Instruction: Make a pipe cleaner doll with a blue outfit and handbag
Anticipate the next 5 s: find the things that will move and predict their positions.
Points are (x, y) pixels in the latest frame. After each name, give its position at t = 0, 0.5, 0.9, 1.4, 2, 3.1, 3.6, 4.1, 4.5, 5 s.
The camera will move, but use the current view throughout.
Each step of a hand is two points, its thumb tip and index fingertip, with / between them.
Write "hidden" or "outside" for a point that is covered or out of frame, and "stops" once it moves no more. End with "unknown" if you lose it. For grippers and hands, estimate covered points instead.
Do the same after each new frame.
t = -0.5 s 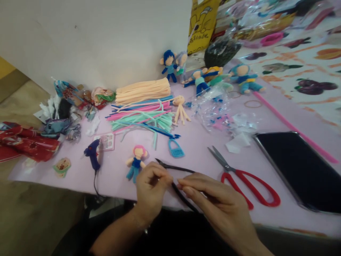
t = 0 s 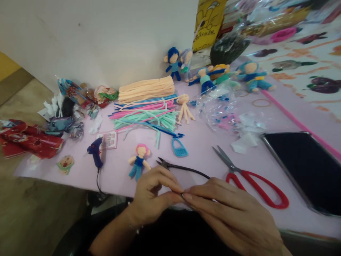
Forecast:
left hand: (185, 195)/(181, 193) (182, 201)/(179, 205) (183, 204)/(181, 208) (183, 203)/(179, 206) (171, 174)/(176, 184) (184, 190)/(189, 195) (188, 199)/(189, 193) (185, 202)/(187, 196) (187, 204)/(183, 196) (182, 193)/(184, 193)
right hand: (199, 198)/(184, 200) (196, 205)/(181, 210) (193, 204)/(180, 211) (191, 204)/(179, 211) (195, 186)/(195, 197) (197, 206)/(226, 230) (210, 198)/(214, 216) (185, 194)/(189, 208) (186, 197)/(192, 211) (185, 194)/(187, 206)

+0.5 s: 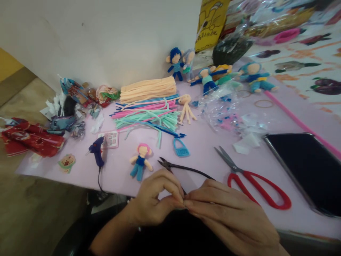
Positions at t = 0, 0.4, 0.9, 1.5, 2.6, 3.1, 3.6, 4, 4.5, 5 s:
left hand: (185, 200)/(181, 205) (186, 203)/(184, 207) (186, 202)/(182, 205) (173, 174)/(178, 184) (187, 190)/(192, 195) (190, 198)/(192, 193) (188, 201)/(189, 196) (190, 204)/(186, 196) (185, 192)/(186, 192) (169, 175)/(168, 184)
right hand: (199, 204)/(184, 209) (196, 203)/(183, 210) (194, 204)/(182, 210) (198, 185)/(198, 196) (200, 206)/(229, 230) (213, 197)/(216, 216) (187, 194)/(192, 208) (189, 196)/(194, 211) (187, 193)/(189, 205) (196, 184)/(183, 192)

